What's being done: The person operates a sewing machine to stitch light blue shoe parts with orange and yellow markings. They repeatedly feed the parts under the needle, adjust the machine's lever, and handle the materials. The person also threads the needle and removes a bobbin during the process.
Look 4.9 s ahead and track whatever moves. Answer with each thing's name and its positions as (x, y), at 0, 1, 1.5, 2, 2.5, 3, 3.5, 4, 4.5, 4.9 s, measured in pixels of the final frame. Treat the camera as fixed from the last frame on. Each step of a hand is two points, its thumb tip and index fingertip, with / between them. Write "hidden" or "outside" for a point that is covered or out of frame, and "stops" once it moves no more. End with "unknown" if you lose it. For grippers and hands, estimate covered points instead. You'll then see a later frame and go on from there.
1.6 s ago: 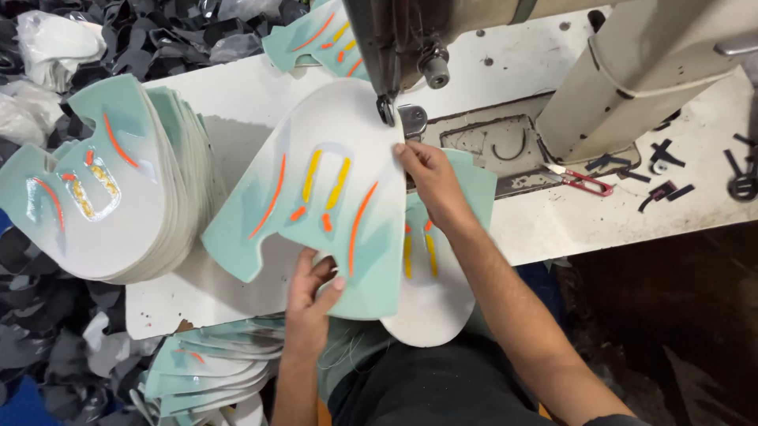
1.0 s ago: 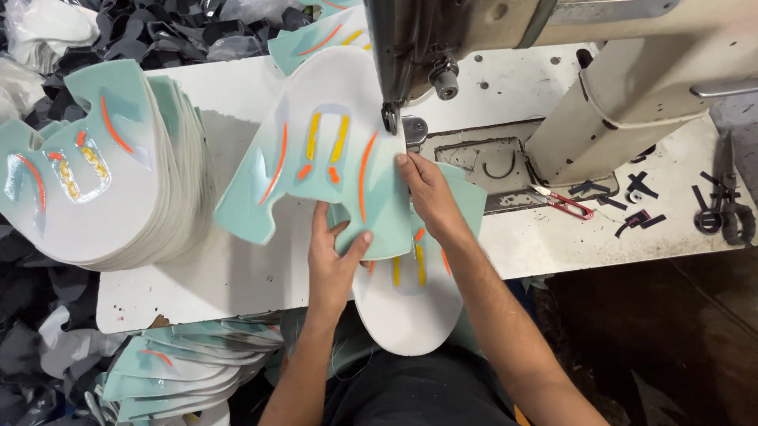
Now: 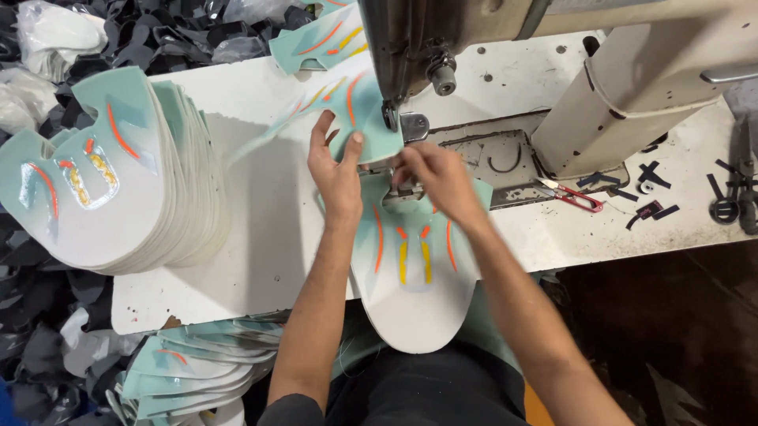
mint and white shoe upper: (332, 97) (347, 108) (347, 108) (347, 108) (347, 108) (348, 103) (288, 35) hidden hidden hidden
mint and white shoe upper: (415, 254) (416, 250) (362, 264) (336, 250) (338, 236) (345, 243) (324, 223) (321, 174) (316, 138) (306, 111)
metal sewing machine lever: (728, 73) hidden hidden hidden (683, 118) (693, 106) (703, 91) (716, 74) stops
left hand: (359, 134)/(332, 112) (401, 300)/(355, 258) (355, 335)/(350, 299) (335, 314)/(334, 289) (334, 300)/(329, 278) (346, 303)/(323, 274) (302, 272)/(296, 247) (303, 219)/(287, 197) (302, 178)/(282, 161) (297, 154)/(277, 140)
right hand: (407, 151)/(397, 162) (474, 258)/(494, 227) (419, 173)/(404, 183) (384, 146)/(372, 167) (653, 134)/(678, 110) (402, 100)/(397, 81) (446, 161)/(420, 179) (398, 173)/(393, 196) (396, 146)/(380, 162) (396, 144)/(382, 170)

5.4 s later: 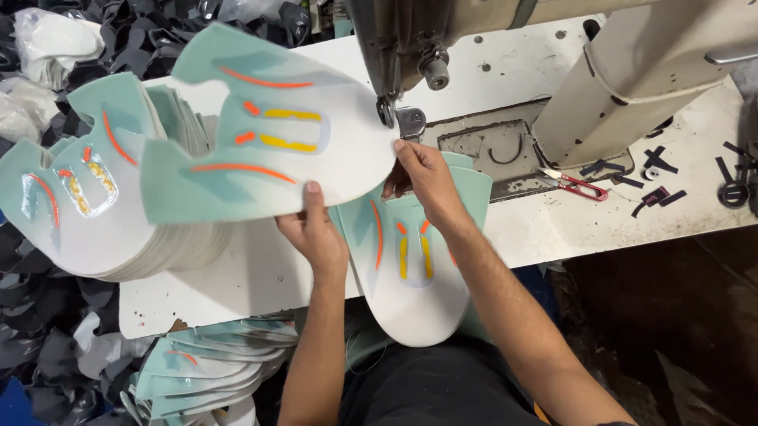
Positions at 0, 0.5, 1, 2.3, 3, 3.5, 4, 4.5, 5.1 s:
mint and white shoe upper: (282, 129) (287, 165) (314, 185) (303, 99) (311, 89) (337, 105) stops
mint and white shoe upper: (415, 250) (415, 250) (415, 250) (415, 250) (415, 250) (408, 240) (368, 272) (337, 261) (340, 225)
metal sewing machine lever: (731, 56) (731, 56) (731, 56) (731, 56) (715, 59) (713, 58) (711, 58) (708, 58) (707, 82)
left hand: (312, 186)/(294, 168) (316, 230)/(323, 217) (360, 273)/(335, 236) (355, 135)/(328, 118) (336, 117)/(328, 103) (408, 295)/(358, 255) (369, 324)/(355, 291) (342, 314)/(330, 277) (336, 277)/(319, 250)
right hand: (398, 141)/(389, 167) (376, 169)/(364, 173) (397, 149)/(385, 162) (397, 150)/(390, 169) (666, 109)/(726, 59) (460, 269)/(473, 237) (423, 212)/(415, 195) (385, 143)/(374, 165) (684, 88)/(724, 57)

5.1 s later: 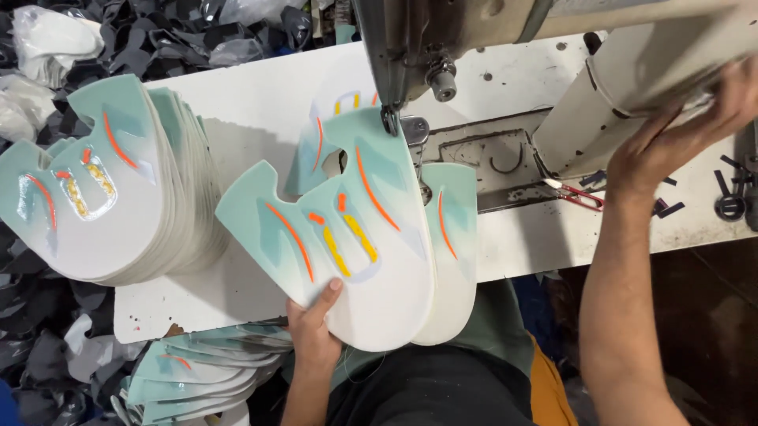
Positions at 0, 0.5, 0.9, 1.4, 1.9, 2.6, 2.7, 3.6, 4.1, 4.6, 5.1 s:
mint and white shoe upper: (346, 104) (346, 104) (359, 110) (359, 112) (365, 106) (381, 98) (395, 72) (415, 84) stops
mint and white shoe upper: (343, 234) (348, 249) (350, 246) (353, 250) (354, 250) (361, 246) (362, 233) (333, 226) (327, 184) (319, 143) (306, 116)
metal sewing machine lever: (711, 97) (733, 70) stops
left hand: (337, 285)/(321, 257) (344, 295)/(332, 269) (349, 293)/(333, 264) (354, 295)/(334, 263) (351, 294)/(337, 265) (362, 292)/(337, 262) (359, 290)/(340, 265) (315, 260)/(299, 234) (308, 220)/(292, 197) (303, 177)/(289, 159) (300, 151)/(286, 138)
right hand: (687, 102)/(726, 73) (459, 104)/(464, 91) (393, 122)/(400, 116) (404, 122)/(402, 117) (414, 121)/(402, 111) (416, 82)/(409, 78) (413, 71)/(413, 59) (414, 193)/(407, 212) (407, 155)/(401, 181) (408, 152)/(396, 174) (405, 145)/(393, 171)

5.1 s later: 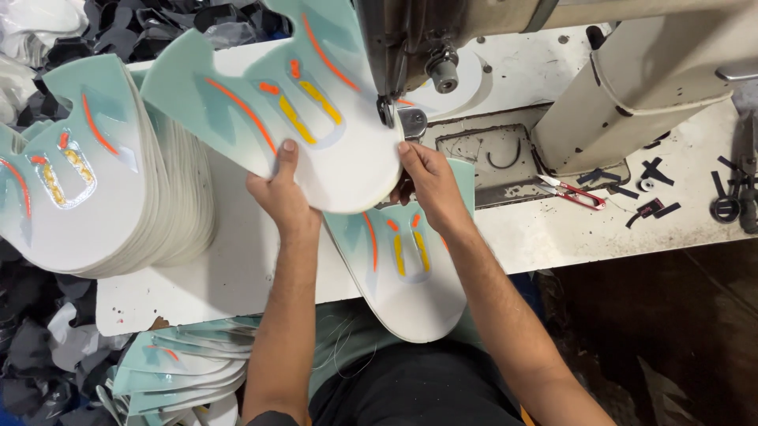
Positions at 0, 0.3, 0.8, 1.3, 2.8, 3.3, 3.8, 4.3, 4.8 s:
mint and white shoe upper: (301, 106) (291, 103) (272, 155) (315, 191) (312, 81) (341, 109) stops
mint and white shoe upper: (407, 245) (407, 245) (407, 245) (407, 245) (407, 245) (407, 245) (400, 260) (350, 282) (343, 254)
left hand: (293, 143)/(279, 129) (294, 142)/(281, 128) (313, 223)/(284, 205) (346, 291)/(324, 249) (359, 118)/(328, 98) (327, 192)/(302, 172) (394, 308)/(351, 267) (350, 343)/(343, 305) (333, 306)/(327, 277)
right hand: (402, 141)/(388, 167) (401, 142)/(392, 170) (364, 185)/(354, 186) (397, 163)/(382, 162) (566, 111)/(561, 80) (611, 169)/(630, 145) (461, 243)/(467, 223) (406, 161)/(392, 179) (434, 176)/(433, 169)

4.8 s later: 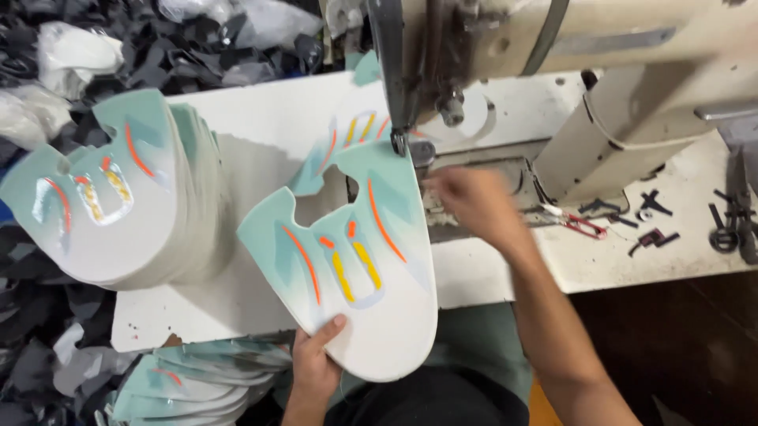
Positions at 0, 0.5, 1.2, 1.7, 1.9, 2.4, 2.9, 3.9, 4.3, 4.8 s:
mint and white shoe upper: (355, 133) (355, 133) (368, 83) (368, 74) stops
mint and white shoe upper: (351, 262) (350, 256) (350, 247) (335, 215) (329, 196) (322, 147) (310, 118) (327, 202) (329, 185) (330, 148)
metal sewing machine lever: (725, 112) (692, 117) (706, 105) (718, 95) stops
left hand: (339, 315)/(333, 288) (343, 313)/(331, 282) (320, 298)/(307, 274) (314, 256)/(302, 231) (309, 235)/(294, 212) (306, 188)/(287, 167) (305, 157)/(290, 144) (274, 261)/(319, 232) (377, 266)/(348, 230) (375, 219)/(342, 189)
right hand: (435, 189)/(434, 183) (644, 115)/(682, 100) (433, 108)/(427, 114) (411, 212)/(404, 226) (406, 188)/(399, 208) (404, 163)/(392, 184) (405, 159)/(390, 181) (404, 174)/(392, 174) (405, 167)/(392, 164) (404, 171)/(395, 179)

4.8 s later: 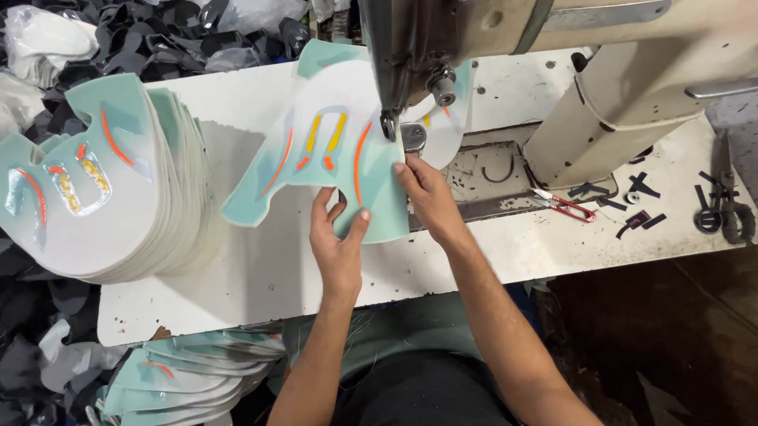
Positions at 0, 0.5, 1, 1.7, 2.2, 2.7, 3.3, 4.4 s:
mint and white shoe upper: (322, 142) (314, 118) (322, 81) (353, 106) stops
mint and white shoe upper: (78, 179) (78, 179) (78, 179) (61, 165) (84, 154) (346, 272) (343, 247) (350, 251)
metal sewing machine lever: (719, 91) (719, 91) (713, 81) hidden hidden hidden (699, 96) (699, 96)
left hand: (369, 213)/(335, 183) (364, 159)/(333, 137) (360, 119)/(330, 100) (80, 187)/outside (102, 194)/(3, 201) (330, 339)/(315, 300) (334, 316)/(321, 281) (351, 318)/(337, 289)
right hand: (397, 165)/(388, 173) (398, 168)/(392, 181) (666, 103)/(706, 65) (495, 249)/(485, 241) (398, 280)/(389, 275) (406, 179)/(392, 192) (408, 167)/(404, 179) (388, 115)/(390, 106)

